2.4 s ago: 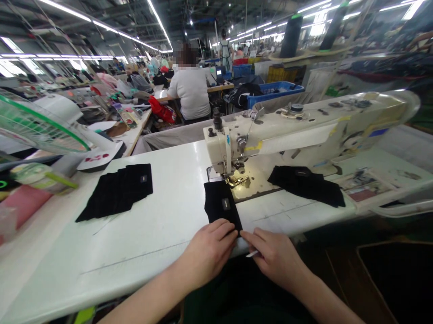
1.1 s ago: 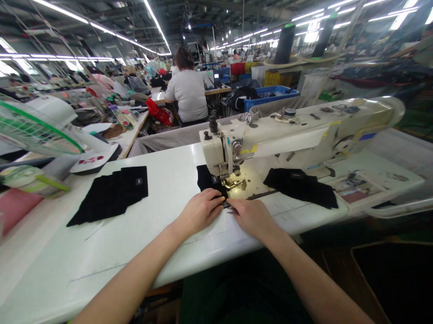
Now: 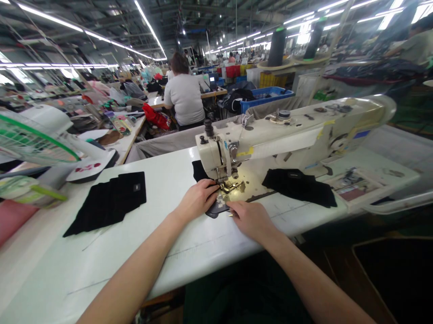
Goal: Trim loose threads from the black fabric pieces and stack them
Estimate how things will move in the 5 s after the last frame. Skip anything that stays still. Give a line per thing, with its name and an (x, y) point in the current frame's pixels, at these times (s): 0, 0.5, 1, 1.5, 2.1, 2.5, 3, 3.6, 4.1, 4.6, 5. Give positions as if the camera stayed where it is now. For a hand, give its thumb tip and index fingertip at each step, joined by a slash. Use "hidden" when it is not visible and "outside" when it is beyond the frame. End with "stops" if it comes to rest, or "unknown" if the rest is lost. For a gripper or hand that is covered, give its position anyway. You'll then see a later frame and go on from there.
black fabric piece with label: (200, 171) (199, 170) (199, 175) (200, 194) (146, 182) (137, 189) stops
black fabric piece with label: (296, 184) (296, 184) (296, 184) (296, 184) (296, 184) (282, 179) (237, 226) (213, 231) (217, 231) (217, 228) (219, 226)
small metal thread snips: (231, 213) (231, 214) (235, 220) (240, 223) (276, 201) (304, 184) (284, 207) (257, 237) (255, 239) (254, 236) (253, 233)
left hand: (218, 193)/(222, 189) (218, 193)/(222, 188) (213, 199)/(216, 190) (185, 185)/(180, 192) (145, 171)/(137, 172) (198, 189)/(198, 197) (241, 224)/(243, 219) (202, 198)/(201, 199) (210, 195)/(208, 198) (207, 194)/(205, 198) (209, 191)/(209, 196)
right hand: (234, 212)/(227, 205) (234, 212)/(227, 205) (240, 220)/(233, 214) (244, 222)/(235, 216) (275, 191)/(269, 185) (297, 179)/(294, 174) (249, 227)/(248, 203) (241, 244)/(237, 241) (242, 236)/(240, 233) (259, 213)/(263, 226) (241, 231)/(238, 220)

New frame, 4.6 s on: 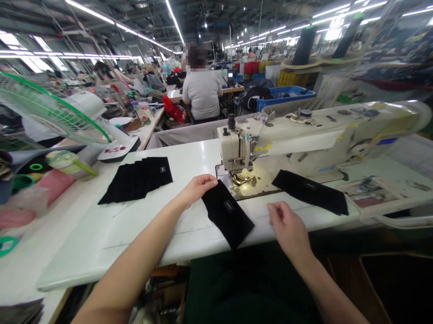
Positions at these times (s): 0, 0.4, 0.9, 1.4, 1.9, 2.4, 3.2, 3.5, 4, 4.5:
small metal thread snips: (261, 225) (260, 223) (254, 244) (255, 242) (254, 241) (251, 239) (252, 244) (252, 243) stops
left hand: (221, 182)/(218, 186) (223, 179)/(222, 184) (229, 186)/(232, 188) (229, 184)/(232, 183) (229, 184)/(232, 183) (228, 184)/(232, 182) (233, 210)/(238, 198) (234, 200)/(236, 189) stops
right hand: (268, 205)/(270, 218) (249, 219)/(247, 209) (251, 242)/(242, 234) (252, 233)/(243, 229) (252, 233)/(243, 229) (253, 233)/(243, 228) (257, 236)/(244, 229) (255, 235)/(244, 229) (255, 234)/(244, 228) (253, 231)/(244, 228)

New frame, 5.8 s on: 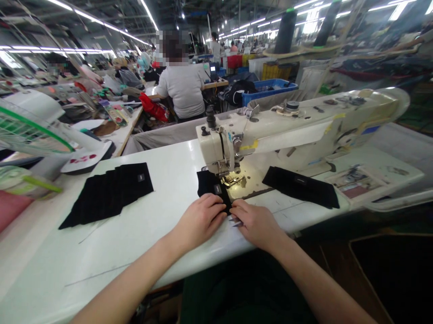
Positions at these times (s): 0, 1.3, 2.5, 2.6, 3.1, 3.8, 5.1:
black fabric piece with label: (212, 186) (206, 176) (198, 167) (197, 167) (199, 166) (200, 187) (133, 182)
black fabric piece with label: (301, 187) (301, 187) (301, 187) (301, 187) (301, 187) (301, 187) (208, 202)
left hand: (224, 212)/(228, 208) (221, 203)/(225, 197) (218, 191)/(222, 185) (218, 191)/(222, 185) (213, 190)/(216, 179) (189, 181)/(187, 174) (193, 193)/(195, 195)
right hand: (236, 218)/(231, 214) (243, 219)/(234, 213) stops

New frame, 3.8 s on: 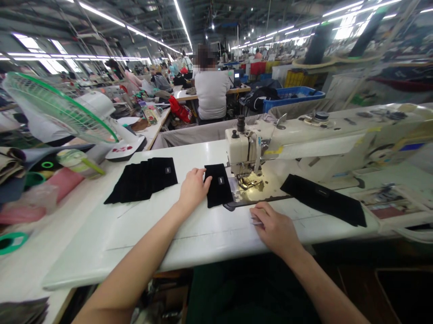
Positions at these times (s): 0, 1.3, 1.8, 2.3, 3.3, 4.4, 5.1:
black fabric piece with label: (218, 184) (163, 172) stops
black fabric piece with label: (323, 199) (226, 198) (224, 207) (226, 208) (281, 219) (279, 181) (266, 220)
black fabric piece with label: hidden (323, 197) (323, 197) (323, 197) (323, 197) (327, 192) (285, 211)
small metal thread snips: (257, 222) hidden (266, 200) (273, 200) (320, 228) (374, 189) (324, 211)
left hand: (210, 177)/(208, 171) (215, 188)/(215, 190) (210, 187)/(212, 191) (211, 187)/(212, 193) (288, 187)/(288, 199) (284, 175)/(279, 170) (264, 203)/(266, 195)

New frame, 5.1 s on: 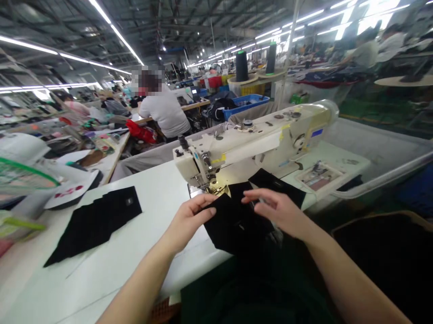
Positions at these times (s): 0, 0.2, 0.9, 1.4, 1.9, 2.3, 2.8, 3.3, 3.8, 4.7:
black fabric piece with label: (233, 225) (216, 231) (204, 236) (204, 235) (205, 232) (206, 232) (206, 232) (207, 231) (203, 218) (199, 208)
small metal thread snips: (266, 202) (253, 232) (239, 252) (229, 252) (232, 261) (232, 259) (231, 258) (230, 254) (231, 259) (223, 240)
left hand: (217, 211)/(220, 203) (198, 209)/(201, 201) (201, 201)/(202, 204) (202, 201)/(203, 199) (204, 203)/(208, 201) (204, 202)/(207, 201) (204, 202)/(207, 200) (204, 201)/(207, 199) (216, 258)/(224, 248) (214, 242)/(221, 233)
right hand: (251, 204)/(244, 195) (236, 238)/(236, 241) (226, 250)/(222, 248) (227, 253)/(217, 244) (232, 250)/(220, 248) (234, 250)/(221, 248) (234, 251)/(222, 248) (234, 249)/(223, 246) (238, 252)/(223, 243) (229, 234)/(220, 231)

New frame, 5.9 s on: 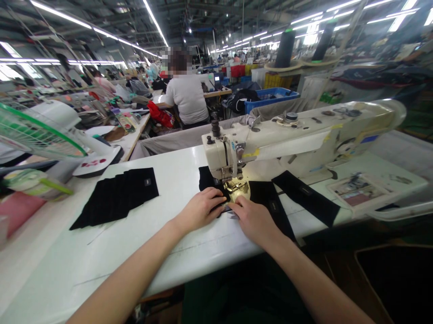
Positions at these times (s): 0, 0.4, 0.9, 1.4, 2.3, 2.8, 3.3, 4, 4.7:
black fabric piece with label: (209, 180) (206, 173) (203, 170) (203, 170) (212, 216) (220, 228) (222, 233) (220, 233) (206, 227)
small metal thread snips: (232, 213) (234, 216) (235, 220) (234, 229) (242, 225) (245, 216) (242, 206) (247, 209) (241, 221)
left hand: (225, 207)/(229, 202) (222, 199)/(226, 194) (221, 193)/(224, 188) (216, 189)/(223, 186) (208, 216)/(213, 210) (213, 197)/(208, 197) (209, 203)/(218, 206) (209, 214)/(217, 210) (194, 211)/(203, 206)
right hand: (238, 211)/(230, 206) (240, 212)/(231, 209) (242, 216)/(233, 214) (240, 227)/(231, 220) (237, 223)/(232, 220) (237, 215)/(232, 211) (227, 205)/(228, 211) (234, 201)/(232, 214) (223, 223)/(225, 219)

